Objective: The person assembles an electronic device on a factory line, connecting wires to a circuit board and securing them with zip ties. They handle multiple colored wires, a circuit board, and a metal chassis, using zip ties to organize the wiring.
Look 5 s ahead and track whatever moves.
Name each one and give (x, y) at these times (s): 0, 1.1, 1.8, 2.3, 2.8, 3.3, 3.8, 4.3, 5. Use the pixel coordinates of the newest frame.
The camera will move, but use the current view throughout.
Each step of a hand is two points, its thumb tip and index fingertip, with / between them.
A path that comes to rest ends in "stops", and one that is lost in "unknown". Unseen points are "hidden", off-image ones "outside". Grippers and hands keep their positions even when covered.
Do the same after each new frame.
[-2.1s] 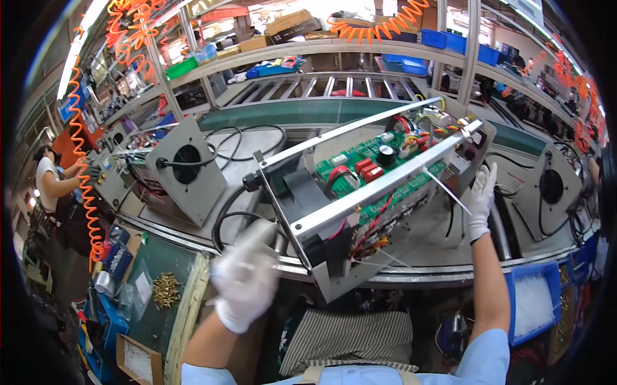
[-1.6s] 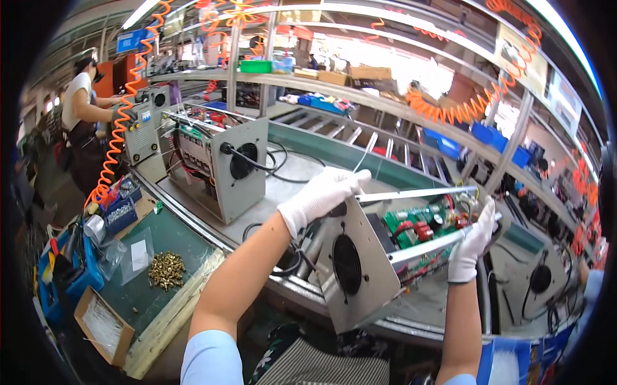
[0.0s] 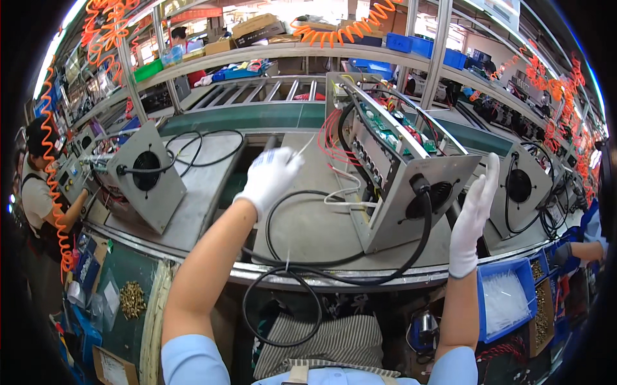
open grey metal chassis with circuit board: (395, 173) (379, 167) (363, 181) (363, 181) (363, 181) (363, 181) (358, 176) (318, 181) (301, 180)
white zip tie: (306, 147) (291, 88) (227, 224) (264, 268) (297, 304) (372, 272) (425, 241) hidden hidden
white zip tie: hidden hidden hidden hidden (276, 279) (251, 262) hidden hidden hidden
left hand: (306, 156)/(297, 162) (305, 103)/(303, 96) (246, 236)/(254, 237) (249, 236)/(280, 235) (312, 301)/(322, 303) (302, 264)/(298, 258) (253, 192)/(251, 188) (303, 225)/(304, 228) (298, 228)/(298, 222)
right hand: (467, 181)/(490, 158) (447, 209)/(458, 180) (377, 309)/(373, 307) (297, 310)/(285, 314) (314, 311)/(302, 317) (391, 268)/(387, 262) (437, 225)/(431, 225) (395, 232)/(393, 230) (379, 240)/(377, 237)

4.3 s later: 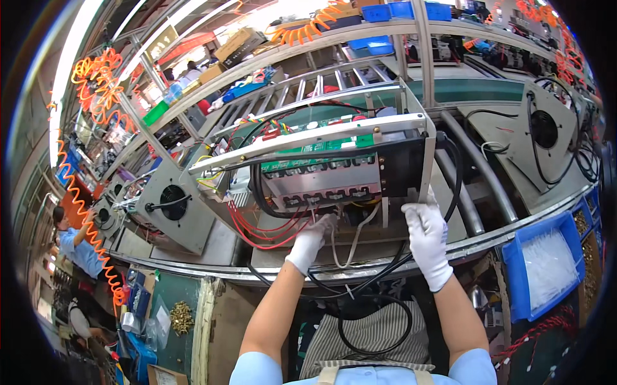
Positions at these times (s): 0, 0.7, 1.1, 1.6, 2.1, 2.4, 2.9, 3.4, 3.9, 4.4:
open grey metal chassis with circuit board: (318, 178) (309, 184) (296, 180) stops
white zip tie: hidden hidden hidden (349, 268) (348, 222) (343, 225) (360, 182) (377, 135) (377, 140) (389, 143)
white zip tie: hidden hidden (336, 288) (245, 234) (294, 192) (321, 170) (302, 105) (249, 89) (224, 63) (197, 118)
grey sleeved wire: (343, 260) (343, 260) (331, 249) (324, 246) (293, 178) (322, 157) (326, 170) (327, 111) (306, 88) (292, 104)
left hand: (326, 222)/(329, 224) (325, 225)/(325, 220) (342, 270)/(329, 254) (321, 249)/(314, 243) (286, 152)/(270, 134) (301, 148)/(304, 128) (304, 136)/(294, 143) (323, 112)/(314, 105) (279, 81)/(280, 80) (241, 126)/(260, 111)
right hand: (412, 211)/(410, 209) (397, 223)/(393, 220) (400, 241)/(392, 237) (334, 244)/(328, 240) (343, 161)/(337, 164) (345, 156)/(344, 159) (405, 116)/(363, 137) (332, 91)/(333, 114) (325, 96)/(326, 120) (335, 97)/(340, 117)

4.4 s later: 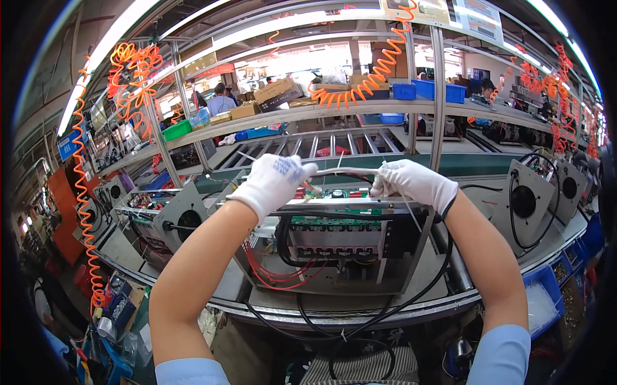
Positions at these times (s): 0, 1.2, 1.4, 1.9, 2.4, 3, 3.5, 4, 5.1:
white zip tie: (411, 214) (415, 213) (414, 215) (410, 220) (413, 221) (405, 226) (408, 225) (410, 220) hidden
white zip tie: (248, 157) hidden hidden (351, 243) (412, 212) (456, 185) (367, 257) hidden hidden
grey sleeved wire: (345, 171) (370, 192) (360, 198) (341, 201) (332, 200) (322, 204) (323, 203) (340, 201) (359, 200)
black power cord: (344, 336) (344, 336) (344, 336) (344, 336) (344, 336) (395, 320) (371, 324) (371, 324) (365, 326)
left hand: (289, 177)/(307, 168) (363, 201)/(355, 200) (358, 221)/(351, 209) (335, 224)/(333, 214) (458, 265)/(456, 256) (471, 229)/(470, 225) (350, 245)/(344, 234) (349, 220)/(328, 199) (358, 220)/(347, 202)
right hand: (376, 171)/(375, 188) (372, 190)/(367, 198) (367, 191)/(365, 202) (355, 200)/(350, 200) (363, 202)/(356, 200) (354, 200)/(345, 205) (356, 201)/(348, 206) (361, 199)/(356, 206) (375, 161)/(367, 162)

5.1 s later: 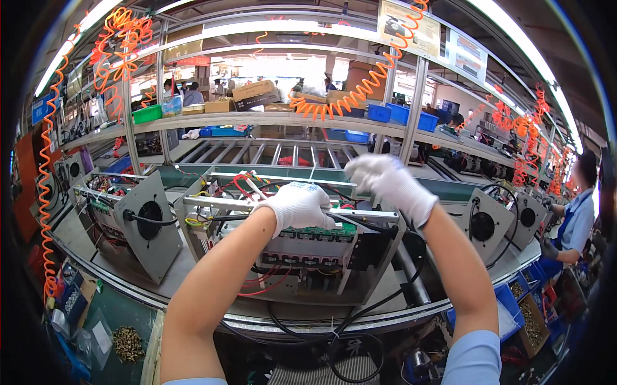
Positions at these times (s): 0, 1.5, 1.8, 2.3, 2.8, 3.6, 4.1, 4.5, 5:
white zip tie: hidden hidden (336, 238) (339, 212) (339, 215) (345, 208) (342, 215) (338, 221) (348, 219)
white zip tie: hidden hidden (310, 214) hidden hidden hidden hidden hidden (318, 237)
grey sleeved wire: (333, 211) (301, 209) (299, 209) (301, 210) (298, 209) hidden hidden (296, 207) (296, 207)
left hand: (334, 230)/(322, 212) (347, 229)/(340, 222) (336, 227)/(342, 216) (337, 220)/(341, 227) (339, 221)/(342, 228) (341, 205)/(328, 197) (344, 213)/(339, 208) (338, 233)/(336, 235) (336, 249)/(339, 247)
right hand: (356, 175)/(348, 175) (346, 228)/(332, 209) (342, 231)/(331, 211) (341, 227)/(334, 213) (341, 229)/(334, 209) (343, 227)/(332, 212) (342, 227)/(337, 218) (345, 232)/(327, 207) (348, 231)/(338, 203)

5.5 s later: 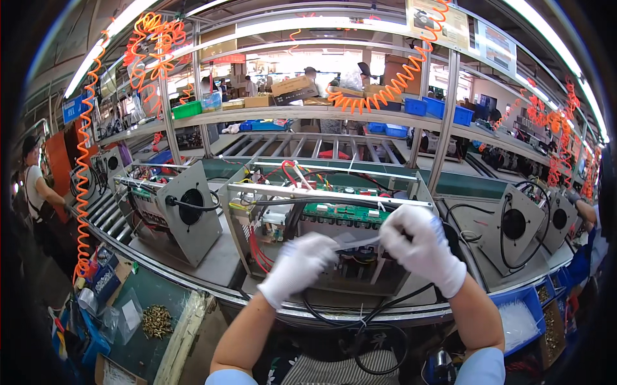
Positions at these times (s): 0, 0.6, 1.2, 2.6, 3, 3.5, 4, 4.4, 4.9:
white zip tie: (359, 243) hidden hidden (315, 203) (313, 190) (319, 194) (322, 191) (317, 207) (327, 199)
white zip tie: hidden hidden hidden hidden hidden hidden hidden (312, 229) (253, 206)
grey sleeved wire: (337, 195) (337, 195) (308, 195) (300, 191) hidden hidden hidden (318, 191) (318, 191)
left hand: (324, 245)/(329, 237) (305, 173)/(306, 181) (274, 181)/(271, 183) (324, 212)/(328, 215) (310, 193)/(318, 199) (318, 195)/(321, 212) (321, 187)/(316, 179) (313, 216)/(317, 217) (271, 203)/(301, 195)
right hand: (385, 232)/(388, 233) (336, 187)/(348, 199) (329, 206)/(332, 205) (327, 205)/(319, 194) (324, 210)/(317, 195) (329, 208)/(317, 200) (327, 209)/(315, 198) (328, 208)/(314, 188) (305, 253)/(302, 244)

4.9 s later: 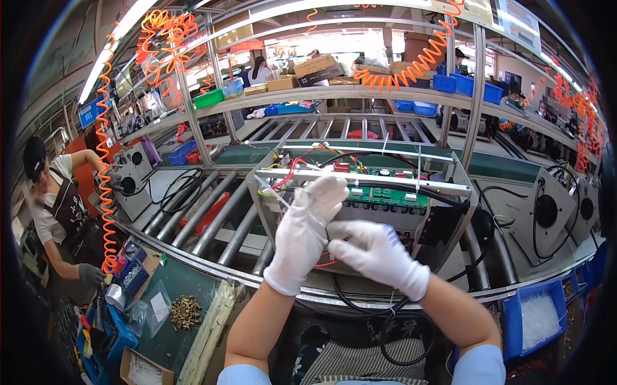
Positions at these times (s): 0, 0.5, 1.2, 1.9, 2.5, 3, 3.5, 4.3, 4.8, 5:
white zip tie: (276, 195) (334, 264) (315, 228) (300, 198) (301, 173) (307, 166) (292, 165) (290, 166) hidden hidden
grey sleeved wire: (366, 178) (366, 178) (277, 175) hidden hidden hidden hidden hidden hidden hidden
left hand: (295, 191)/(328, 180) (323, 268)/(328, 251) (266, 166)/(261, 169) (293, 203)/(299, 207) (297, 190)/(299, 183) (291, 178)/(297, 173) (279, 167)/(277, 169) (277, 161)/(276, 162) (272, 162)/(269, 158) (252, 152)/(253, 146)
right hand: (333, 243)/(330, 233) (341, 268)/(340, 263) (300, 185)/(305, 176) (305, 198)/(305, 179) (301, 172)/(303, 179) (309, 167)/(297, 164) (312, 167)/(308, 168) (297, 176)/(298, 176) (304, 199)/(300, 176) (299, 193)/(297, 179)

